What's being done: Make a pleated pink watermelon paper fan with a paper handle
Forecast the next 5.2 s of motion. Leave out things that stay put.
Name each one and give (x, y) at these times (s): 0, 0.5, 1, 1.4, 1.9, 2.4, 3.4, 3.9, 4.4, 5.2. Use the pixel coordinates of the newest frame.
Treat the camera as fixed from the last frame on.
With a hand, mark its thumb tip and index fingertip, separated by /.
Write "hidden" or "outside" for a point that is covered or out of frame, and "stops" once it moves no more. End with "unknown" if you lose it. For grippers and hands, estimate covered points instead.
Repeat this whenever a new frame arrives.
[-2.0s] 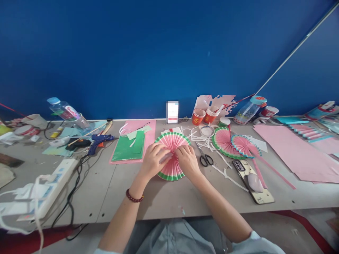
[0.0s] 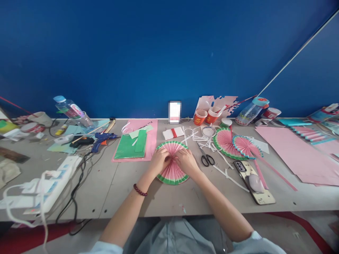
right hand: (176, 158)/(175, 159) (176, 158)/(175, 159) (177, 157)/(175, 159) (177, 157)/(175, 159) (178, 160)/(179, 154) (178, 160)/(178, 155) (177, 159)/(175, 155) (179, 160)/(175, 155) (183, 163)/(174, 156) (179, 159)/(174, 155)

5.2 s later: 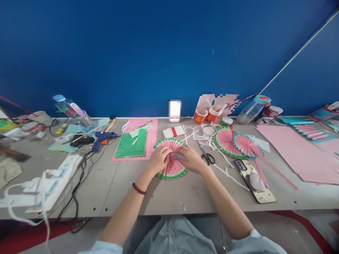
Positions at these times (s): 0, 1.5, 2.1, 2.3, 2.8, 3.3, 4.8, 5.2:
left hand: (169, 155)/(173, 155) (179, 169)/(178, 167) (181, 172)/(180, 170) (185, 180)/(180, 171) (184, 177)/(181, 171) (183, 174)/(181, 172) (184, 170)/(182, 169) (183, 171)/(183, 169)
right hand: (179, 158)/(174, 154) (182, 156)/(177, 154) (185, 158)/(176, 152) (186, 159)/(177, 152) (192, 157)/(184, 153) (190, 156)/(183, 149) (190, 159)/(181, 154) (189, 159)/(180, 153)

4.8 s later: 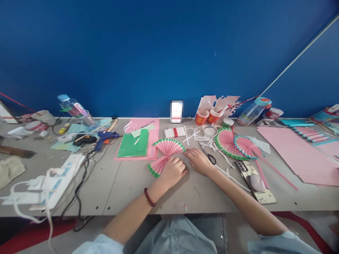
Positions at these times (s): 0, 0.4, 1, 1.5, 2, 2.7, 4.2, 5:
pleated pink and green watermelon paper fan: (167, 156) (168, 156) (168, 156) (168, 157) (168, 156) (170, 157) (173, 162) (173, 162)
left hand: (186, 170)/(184, 169) (185, 171)/(184, 169) (187, 173)/(187, 166) (187, 173)/(187, 167) (187, 173)/(188, 167) (184, 172)/(188, 168) (180, 161)/(180, 160) (180, 162)/(181, 159)

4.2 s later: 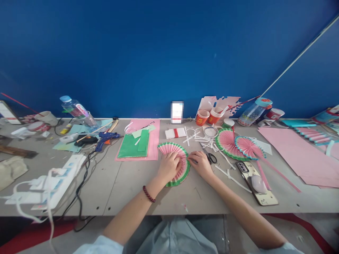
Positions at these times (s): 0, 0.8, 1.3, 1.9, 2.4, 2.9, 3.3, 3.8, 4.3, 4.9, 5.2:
left hand: (181, 162)/(181, 161) (180, 162)/(182, 160) (179, 162)/(182, 159) (181, 163)/(185, 159) (183, 166)/(186, 160) (183, 166)/(185, 161) (184, 166)/(185, 161) (158, 153)/(162, 152) (161, 154)/(164, 153) (163, 158)/(166, 154) (165, 167)/(164, 158)
right hand: (189, 158)/(187, 159) (188, 161)/(183, 160) (188, 161)/(181, 159) (188, 158)/(185, 159) (191, 159)/(186, 158) (193, 162)/(185, 159) stops

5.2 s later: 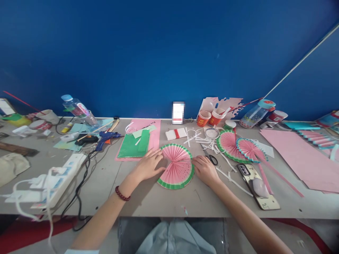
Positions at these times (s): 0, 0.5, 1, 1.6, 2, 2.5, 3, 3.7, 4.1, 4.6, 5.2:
left hand: (165, 168)/(165, 158) (159, 183)/(165, 178) (164, 173)/(164, 172) (165, 174)/(168, 155) (165, 173)/(169, 156) (165, 171)/(168, 159) (162, 170)/(169, 161) (166, 170)/(170, 164) (165, 168)/(169, 164) (165, 168)/(168, 166) (166, 167)/(167, 166)

